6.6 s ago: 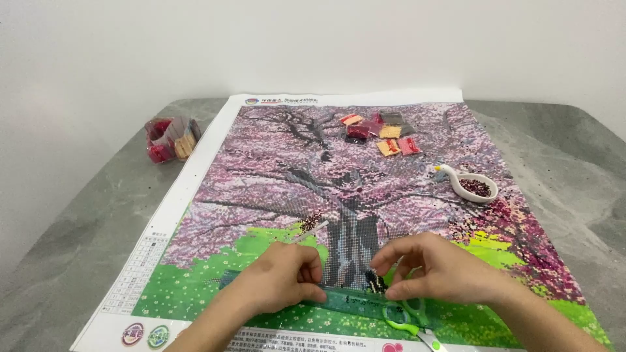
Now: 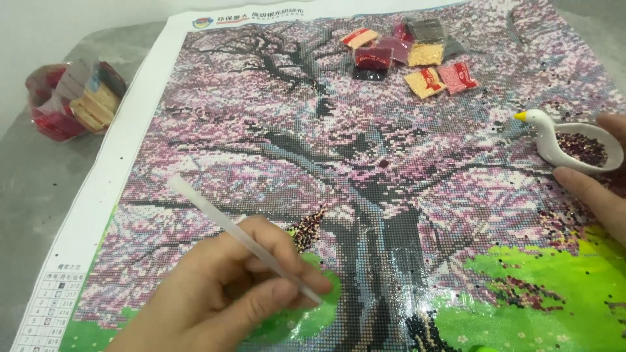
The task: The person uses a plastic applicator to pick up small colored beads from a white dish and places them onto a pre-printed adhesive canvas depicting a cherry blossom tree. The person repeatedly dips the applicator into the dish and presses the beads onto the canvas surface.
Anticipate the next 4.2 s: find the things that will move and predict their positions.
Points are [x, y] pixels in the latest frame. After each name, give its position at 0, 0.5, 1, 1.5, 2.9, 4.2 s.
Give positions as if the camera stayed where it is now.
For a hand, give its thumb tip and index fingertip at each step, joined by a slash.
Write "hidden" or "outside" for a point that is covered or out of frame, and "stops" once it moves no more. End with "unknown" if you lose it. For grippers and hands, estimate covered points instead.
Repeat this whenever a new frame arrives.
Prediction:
translucent white applicator pen: [245, 240] [207, 174] [248, 190] [256, 193] [259, 196] [274, 201]
left hand: [291, 283]/[302, 278] [236, 192]/[254, 184] [267, 212]/[278, 186] [276, 220]/[283, 197] [282, 224]/[285, 204] [290, 236]/[290, 228]

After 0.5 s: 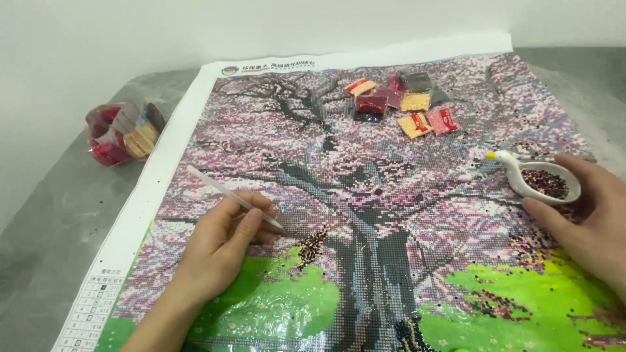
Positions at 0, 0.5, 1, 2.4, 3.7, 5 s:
translucent white applicator pen: [235, 198] [267, 211] [274, 214] [276, 216] [288, 221] [265, 285]
left hand: [257, 213]/[271, 207] [282, 229]/[291, 209] [289, 236]/[295, 218] [293, 240]/[296, 224] [300, 250]/[300, 244] [293, 309]/[289, 281]

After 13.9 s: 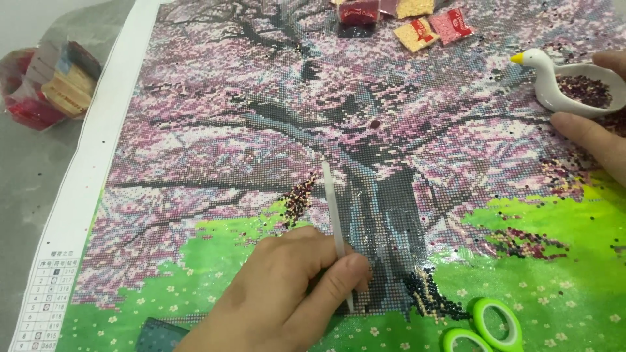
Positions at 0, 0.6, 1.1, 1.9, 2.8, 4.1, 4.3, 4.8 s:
translucent white applicator pen: [337, 233] [338, 235] [352, 261] [370, 286] [359, 256] [154, 87] [156, 93] [214, 134]
left hand: [361, 263]/[360, 289] [362, 265]/[358, 294] [376, 300]/[356, 313] [382, 327]/[389, 306] [379, 303]/[361, 301] [210, 81]/[207, 73] [207, 88]/[200, 72] [272, 162]/[277, 151]
right hand: [553, 120]/[593, 57] [549, 121]/[595, 55] [548, 123]/[592, 58] [551, 123]/[592, 55] [545, 124]/[582, 60] [546, 113]/[585, 52] [543, 114]/[584, 52] [545, 104]/[584, 48]

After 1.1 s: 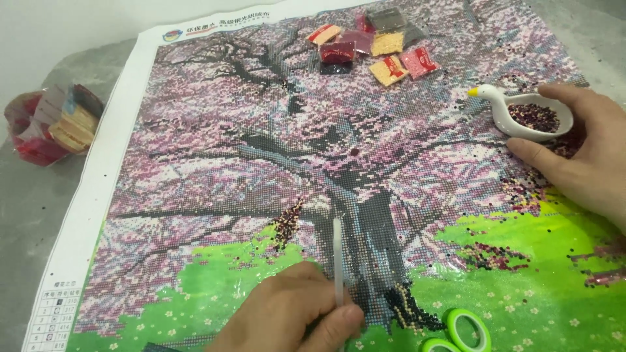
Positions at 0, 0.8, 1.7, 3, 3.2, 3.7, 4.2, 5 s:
translucent white applicator pen: [338, 279] [355, 301] [345, 274] [155, 126] [157, 130] [211, 170] [288, 267] [327, 297]
left hand: [360, 314]/[345, 328] [366, 339]/[374, 320] [363, 318]/[348, 317] [206, 119]/[203, 110] [204, 124]/[196, 110] [262, 192]/[267, 182] [326, 301]/[339, 286] [355, 335]/[357, 324]
right hand: [512, 145]/[542, 88] [511, 146]/[540, 87] [507, 147]/[533, 90] [504, 138]/[533, 85] [502, 139]/[533, 84] [505, 129]/[534, 80] [509, 128]/[537, 79] [514, 131]/[540, 80]

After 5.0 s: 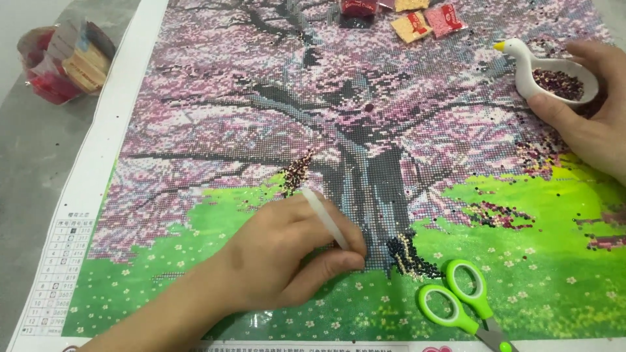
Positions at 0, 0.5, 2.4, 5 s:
translucent white applicator pen: [333, 229] [347, 220] [349, 233] [282, 164]
left hand: [357, 261]/[359, 256] [370, 258]/[365, 258] [385, 274]/[383, 290] [305, 188]/[314, 189]

